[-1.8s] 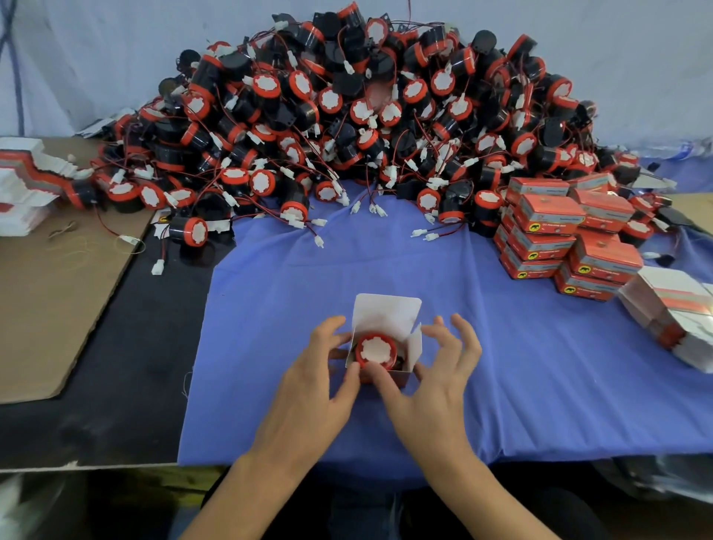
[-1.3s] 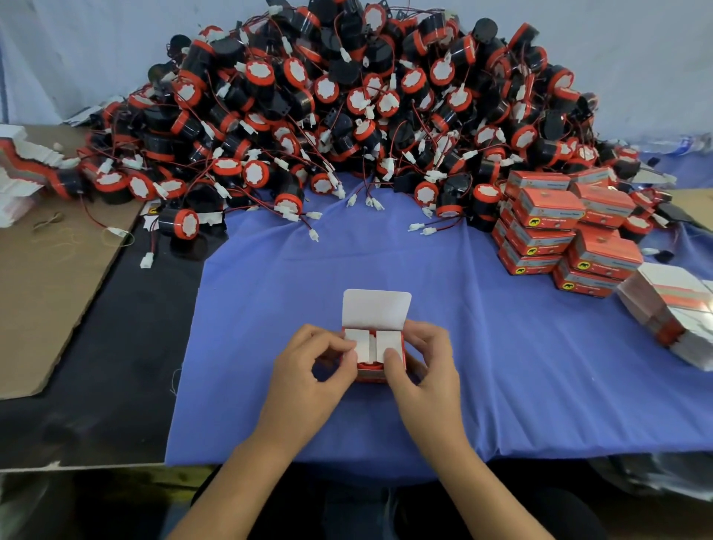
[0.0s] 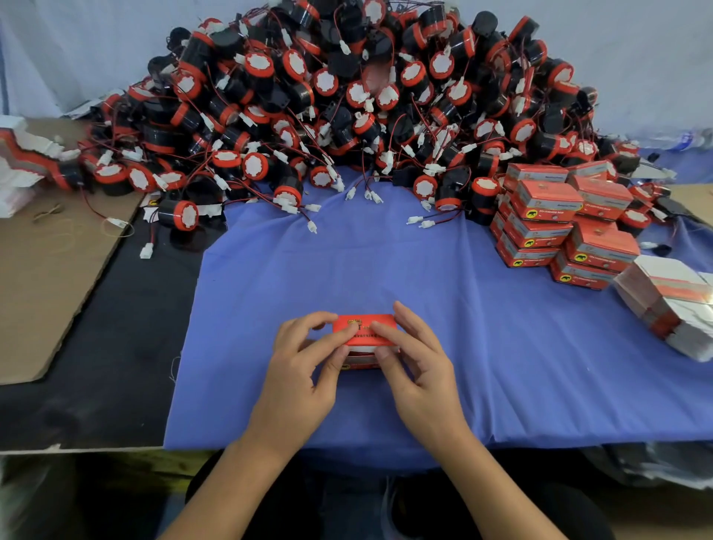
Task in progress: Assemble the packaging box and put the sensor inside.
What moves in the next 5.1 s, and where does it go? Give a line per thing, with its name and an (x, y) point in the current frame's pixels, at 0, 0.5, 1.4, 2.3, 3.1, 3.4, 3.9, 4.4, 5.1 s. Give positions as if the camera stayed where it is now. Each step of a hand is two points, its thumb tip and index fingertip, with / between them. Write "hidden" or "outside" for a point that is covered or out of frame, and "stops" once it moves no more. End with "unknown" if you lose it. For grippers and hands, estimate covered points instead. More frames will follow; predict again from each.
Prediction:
orange cardboard box: (363, 340) (362, 336) (425, 321) (618, 219) stops
orange cardboard box: (681, 287) (681, 287) (681, 287) (681, 287) (687, 294) (685, 292) outside (494, 266) (357, 326)
left hand: (341, 347)/(352, 324) (341, 357)/(343, 343) (402, 330)/(399, 321) (601, 253)/(597, 209) (701, 301)/(680, 289) (689, 303)/(670, 282) outside (479, 294)/(492, 244) (334, 356)/(322, 322)
right hand: (385, 345)/(375, 321) (388, 350)/(383, 346) (450, 349)/(458, 317) (632, 257)/(629, 219) outside outside outside (531, 300)/(571, 229) (370, 342)/(392, 291)

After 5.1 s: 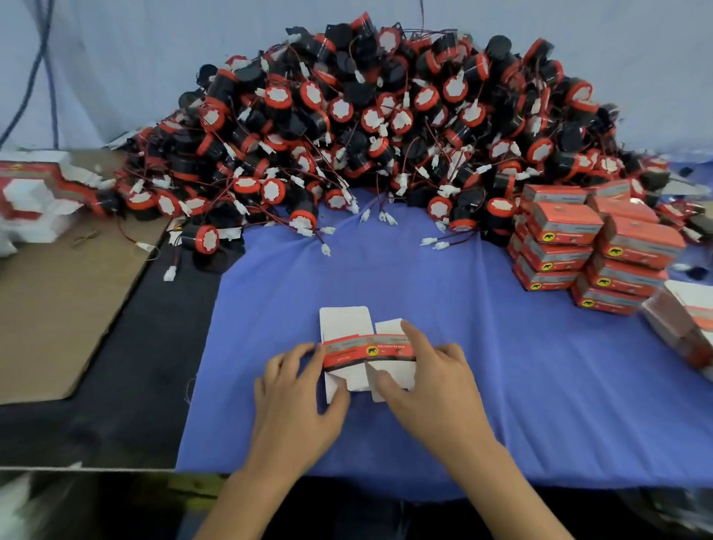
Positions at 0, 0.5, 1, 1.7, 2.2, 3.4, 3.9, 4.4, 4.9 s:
orange cardboard box: (369, 351) (380, 336) (383, 344) (377, 377) (357, 370) (373, 364) (369, 371) (381, 359) (402, 361)
left hand: (343, 383)/(333, 347) (396, 414)/(355, 310) (357, 397)/(364, 312) (352, 435)/(362, 331) (342, 382)/(333, 321) (354, 381)/(352, 326) (343, 388)/(351, 347) (353, 368)/(346, 334) (361, 391)/(354, 316)
right hand: (379, 370)/(403, 317) (416, 340)/(416, 283) (468, 318)/(419, 295) (390, 364)/(389, 344) (412, 347)/(373, 318) (367, 381)/(396, 323) (359, 387)/(383, 350) (359, 399)/(399, 327) (355, 400)/(440, 299)

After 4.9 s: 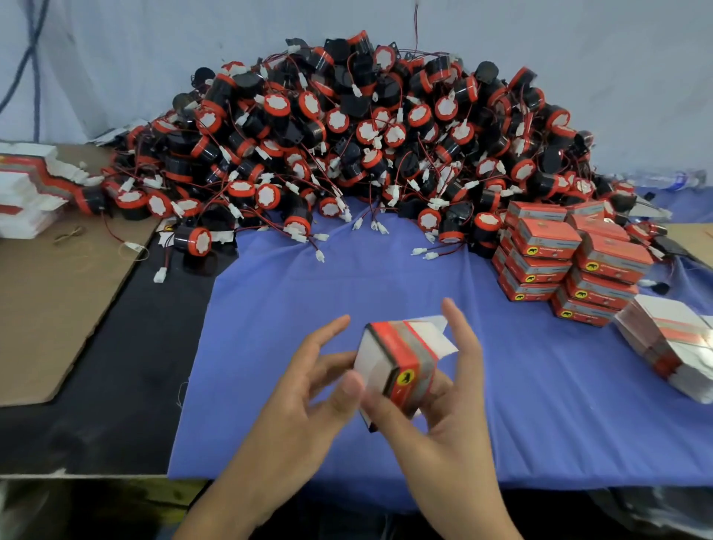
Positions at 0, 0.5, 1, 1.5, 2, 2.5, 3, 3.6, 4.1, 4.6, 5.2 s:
orange cardboard box: (399, 365) (381, 340) (370, 371) (370, 371) (370, 371) (370, 371) (370, 371) (370, 371) (373, 364) (364, 360) (362, 361)
black and red wired sensor: (296, 220) (296, 220) (296, 220) (299, 212) (306, 207) (343, 154) (353, 256) (356, 320) (364, 350) (354, 347) (354, 355)
left hand: (372, 389)/(358, 319) (355, 371)/(334, 321) (346, 380)/(319, 324) (297, 225)/(291, 213) (310, 215)/(291, 208) (355, 151)/(347, 151) (358, 233)/(353, 256) (371, 351)/(355, 304) (360, 373)/(354, 357) (357, 377)/(366, 358) (363, 376)/(368, 350)
right hand: (360, 400)/(442, 304) (382, 367)/(421, 311) (433, 345)/(419, 331) (330, 234)/(327, 220) (322, 228)/(320, 204) (359, 192)/(363, 149) (394, 281)/(380, 273) (452, 330)/(434, 323) (402, 308)/(389, 309) (368, 327)/(353, 322) (365, 358)/(369, 343)

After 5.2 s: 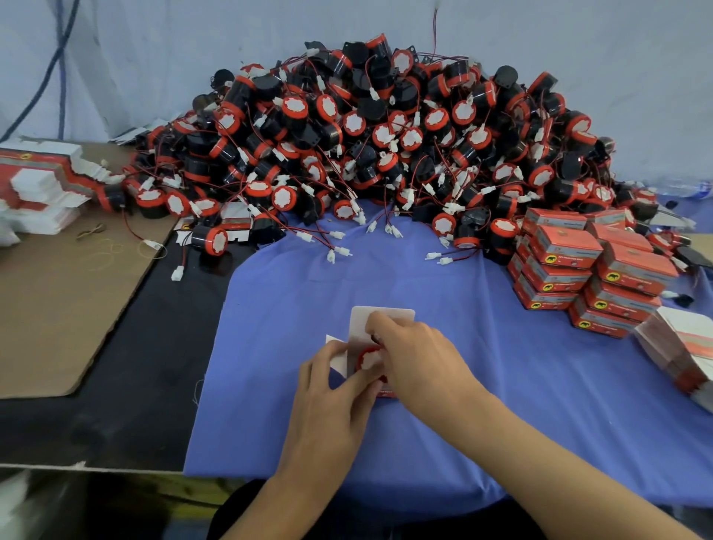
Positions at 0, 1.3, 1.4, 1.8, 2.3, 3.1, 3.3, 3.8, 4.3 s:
orange cardboard box: (374, 364) (371, 359) (371, 359) (371, 360) (377, 361) (380, 358) (381, 363) (389, 369) (389, 367)
black and red wired sensor: (371, 360) hidden hidden hidden hidden hidden (382, 363) (392, 364) hidden
left hand: (378, 381)/(384, 355) (374, 386)/(380, 373) (374, 387)/(380, 373) (374, 386)/(378, 375) (375, 389)/(387, 373) (356, 389)/(357, 390) (361, 386)/(341, 349) (362, 385)/(374, 368) (370, 371)/(364, 337)
right hand: (380, 363)/(384, 347) (353, 360)/(345, 355) (358, 353)/(344, 348) (359, 351)/(351, 359) (365, 345)/(360, 358) (366, 366)/(356, 375) (382, 360)/(365, 347) (424, 362)/(408, 358) (410, 369)/(409, 350)

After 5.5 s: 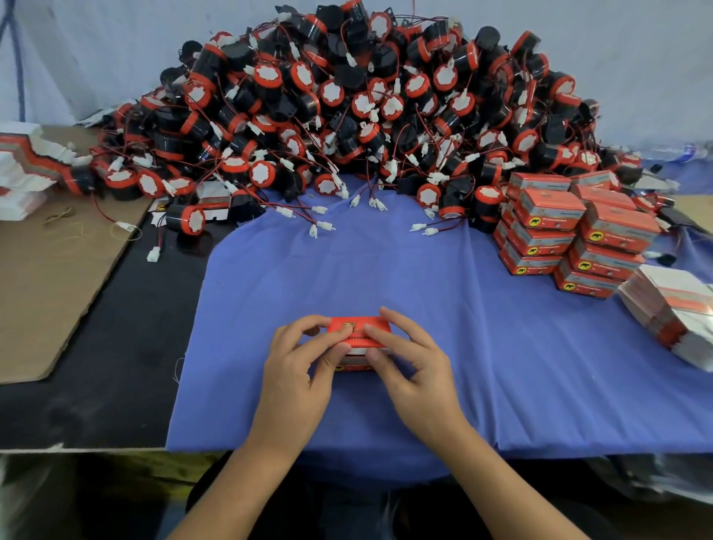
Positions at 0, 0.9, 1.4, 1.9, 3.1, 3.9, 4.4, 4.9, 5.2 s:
orange cardboard box: (359, 341) (357, 340) (411, 327) (546, 279) stops
orange cardboard box: (682, 298) (682, 298) (682, 298) (682, 298) outside (709, 254) (415, 287) (366, 327) (362, 313)
left hand: (340, 345)/(349, 326) (340, 371)/(347, 352) (392, 340)/(384, 325) (528, 308)/(546, 279) (698, 321)/(687, 321) (653, 277)/(656, 240) (377, 312)/(382, 268) (338, 362)/(322, 317) (347, 350)/(343, 302)
right hand: (374, 348)/(366, 326) (391, 368)/(378, 351) (433, 360)/(435, 321) (551, 304)/(569, 282) outside (706, 296)/outside (420, 319)/(435, 260) (368, 358)/(389, 313) (364, 350)/(376, 306)

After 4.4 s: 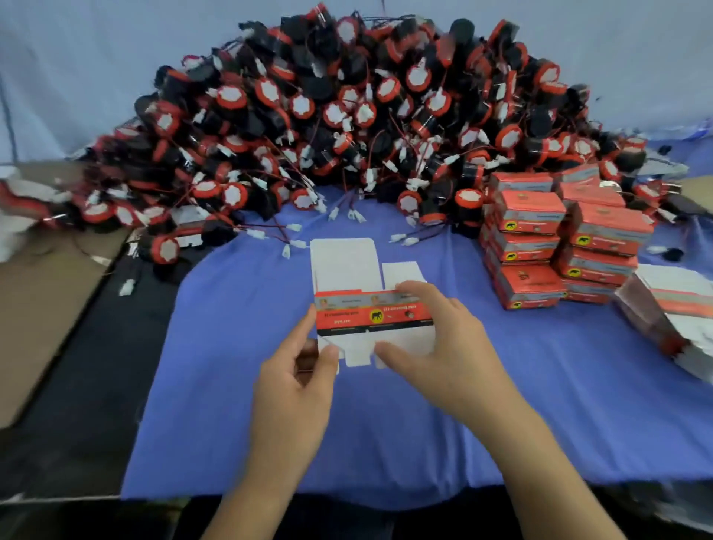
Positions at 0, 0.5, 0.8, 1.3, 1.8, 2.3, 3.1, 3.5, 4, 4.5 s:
orange cardboard box: (374, 313) (326, 356) (312, 346) (287, 352) (279, 383) (286, 384) (262, 371) (229, 378) (262, 365) (274, 372)
left hand: (331, 344)/(328, 300) (298, 395)/(286, 347) (297, 389)/(296, 336) (278, 393)/(252, 328) (260, 440)/(268, 345) (251, 408)/(254, 327) (242, 384)/(220, 314) (210, 376)/(192, 314) (246, 387)/(235, 324) (256, 392)/(241, 354)
right hand: (377, 349)/(393, 285) (322, 395)/(349, 342) (308, 391)/(328, 339) (322, 378)/(339, 329) (309, 389)/(306, 341) (314, 379)/(303, 360) (291, 403)/(329, 348) (260, 427)/(275, 382) (264, 391)/(297, 327) (271, 392)/(300, 349)

